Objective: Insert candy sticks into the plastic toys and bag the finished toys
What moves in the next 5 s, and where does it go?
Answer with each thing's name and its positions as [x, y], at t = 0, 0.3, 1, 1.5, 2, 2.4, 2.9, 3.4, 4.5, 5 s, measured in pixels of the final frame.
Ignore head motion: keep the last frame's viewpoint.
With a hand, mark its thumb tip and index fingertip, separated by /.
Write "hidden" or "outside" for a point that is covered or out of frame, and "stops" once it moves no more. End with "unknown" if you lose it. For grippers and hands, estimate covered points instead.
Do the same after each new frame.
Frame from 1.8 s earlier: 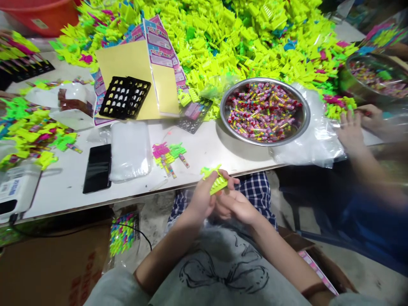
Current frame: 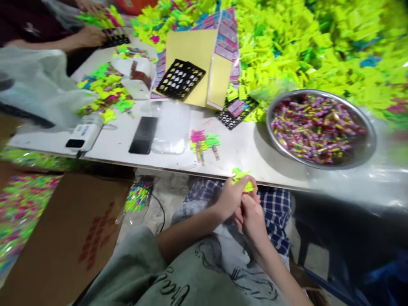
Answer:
neon yellow plastic toy gun: [243, 179] [235, 182] [229, 181] [195, 134] stops
candy stick with pink label: hidden [243, 196] [239, 197] [212, 171] [188, 148] stops
neon yellow plastic toy gun: hidden hidden hidden hidden hidden [248, 92] [226, 100] [225, 164] [250, 174] [249, 174]
candy stick with pink label: hidden hidden hidden hidden hidden hidden hidden [252, 174] [259, 190] [255, 189]
left hand: [249, 176]/[253, 186] [236, 179]/[245, 185] [231, 176]/[244, 182] [205, 131]/[194, 116] [242, 190]/[253, 184] [226, 181]/[235, 177] [196, 164]/[205, 169] [224, 161]/[229, 162] [250, 171]/[251, 177] [256, 177]/[252, 180]
right hand: [241, 194]/[238, 208] [233, 198]/[236, 188] [233, 199]/[236, 175] [303, 139]/[302, 137] [287, 143]/[286, 144] [246, 89]/[249, 83] [228, 105]/[226, 103] [246, 179]/[242, 169] [262, 193]/[247, 192] [258, 190]/[244, 192]

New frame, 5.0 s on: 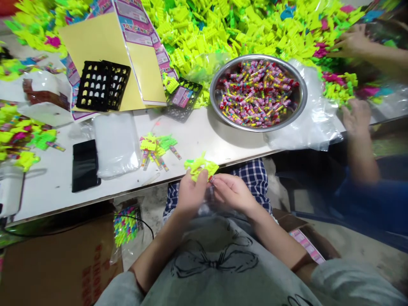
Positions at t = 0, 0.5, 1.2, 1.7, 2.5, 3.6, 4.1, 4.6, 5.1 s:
neon yellow plastic toy gun: [202, 167] [199, 165] [186, 194] [190, 173] [193, 172] [160, 167] [159, 168] [163, 168] [166, 166]
candy stick with pink label: [212, 180] [209, 177] [210, 187] [211, 180] [212, 179] [239, 147] [234, 147] [238, 154] [243, 154]
left hand: [208, 169]/[209, 171] [202, 167]/[208, 170] [186, 198]/[192, 189] [201, 178]/[198, 171] [203, 177]/[198, 170] [169, 167]/[162, 159] [168, 169]/[162, 159] [172, 168]/[165, 159] [176, 167]/[169, 158]
right hand: [213, 180]/[204, 187] [209, 180]/[201, 181] [205, 194]/[203, 186] [203, 184]/[205, 182] [207, 184]/[205, 177] [237, 153]/[237, 146] [236, 151]/[235, 137] [242, 145]/[232, 134] [244, 143]/[235, 139]

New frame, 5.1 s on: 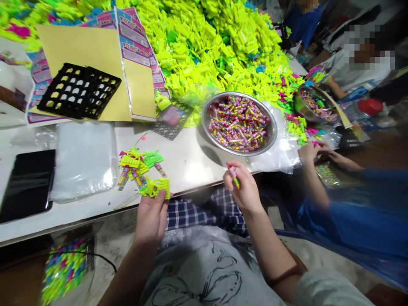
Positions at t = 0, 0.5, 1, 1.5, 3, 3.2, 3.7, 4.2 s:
neon yellow plastic toy gun: [155, 188] [152, 190] [157, 192] [165, 191] [171, 191] [170, 192] [170, 192] [201, 228]
candy stick with pink label: [235, 178] [221, 185] [232, 190] [239, 195] [233, 187] [233, 185] [226, 187] hidden
left hand: [166, 189]/[158, 178] [164, 190]/[156, 180] [167, 191]/[160, 182] [176, 191]/[167, 180] [182, 193]/[174, 184] [181, 193]/[174, 186] [180, 193]/[172, 184] [213, 235]/[203, 215]
right hand: [236, 168]/[228, 164] [223, 180]/[218, 175] [234, 190]/[225, 193] [241, 194]/[230, 199] [237, 179]/[227, 182] [239, 177]/[226, 181] [228, 181]/[218, 182] [198, 212]/[202, 210]

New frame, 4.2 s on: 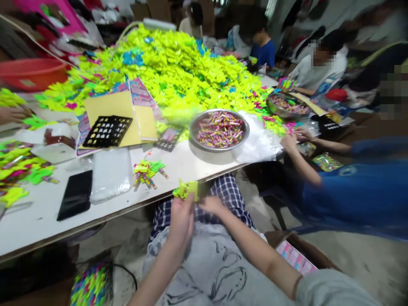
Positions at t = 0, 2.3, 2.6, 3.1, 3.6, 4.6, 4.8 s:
neon yellow plastic toy gun: [186, 190] [192, 190] [202, 185] [201, 185] [180, 172] [177, 173] [172, 169]
candy stick with pink label: hidden hidden [209, 182] [219, 182] [210, 178] hidden hidden
left hand: [194, 192]/[188, 184] [199, 192]/[197, 188] [208, 189]/[208, 187] [205, 191]/[204, 189] [184, 175]/[179, 170] [181, 174]/[180, 174] [176, 170]/[176, 169]

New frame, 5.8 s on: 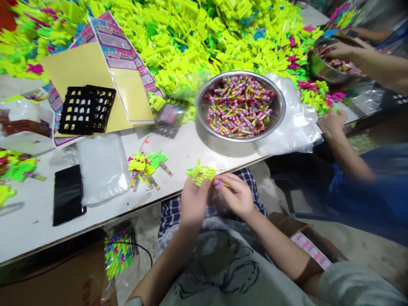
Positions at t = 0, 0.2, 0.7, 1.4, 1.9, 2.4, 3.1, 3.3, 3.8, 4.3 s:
neon yellow plastic toy gun: [201, 173] [199, 176] [195, 177] [167, 157] stops
candy stick with pink label: [221, 183] [220, 183] [212, 182] [172, 169] stops
neon yellow plastic toy gun: hidden hidden hidden hidden hidden [173, 177] [182, 192] [177, 189] [186, 182] [187, 184]
candy stick with pink label: hidden hidden hidden hidden hidden hidden [225, 124] [230, 133] [219, 169] [211, 183]
left hand: [207, 178]/[204, 170] [209, 180]/[205, 174] [192, 181]/[198, 187] [170, 189]/[175, 184] [167, 190]/[172, 186] [182, 178]/[182, 171] [183, 192]/[179, 187] [180, 187]/[175, 178] [196, 186]/[188, 176] [197, 188]/[189, 179]
right hand: [217, 186]/[211, 181] [217, 188]/[211, 182] [208, 185]/[202, 182] [178, 164]/[179, 165] [186, 131]/[192, 122] [186, 203]/[179, 187] [223, 131]/[226, 131] [221, 137]/[220, 139] [218, 170]/[217, 176] [214, 185]/[212, 182]

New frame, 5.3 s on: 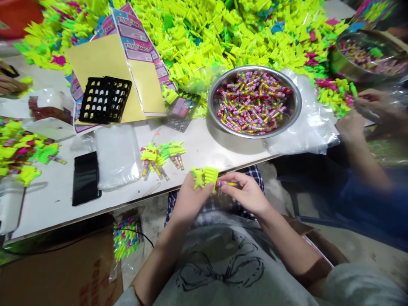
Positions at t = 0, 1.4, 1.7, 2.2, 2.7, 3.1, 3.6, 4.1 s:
neon yellow plastic toy gun: [205, 177] [199, 175] [202, 175] [207, 174] [206, 176] [201, 175] [200, 173] [187, 165]
candy stick with pink label: [226, 184] [213, 188] [215, 188] [219, 188] [221, 191] [215, 183] [213, 180] [196, 175]
left hand: [214, 183]/[207, 173] [197, 172]/[202, 167] [202, 172]/[206, 169] [206, 171]/[211, 168] [207, 177]/[207, 169] [196, 179]/[205, 166] [202, 176]/[200, 171] [154, 179]/[143, 170]
right hand: [220, 187]/[217, 181] [207, 191]/[208, 186] [210, 192]/[210, 186] [215, 191]/[214, 185] [215, 192]/[216, 187] [216, 184]/[211, 184] [214, 173]/[209, 184] [197, 176]/[194, 181]

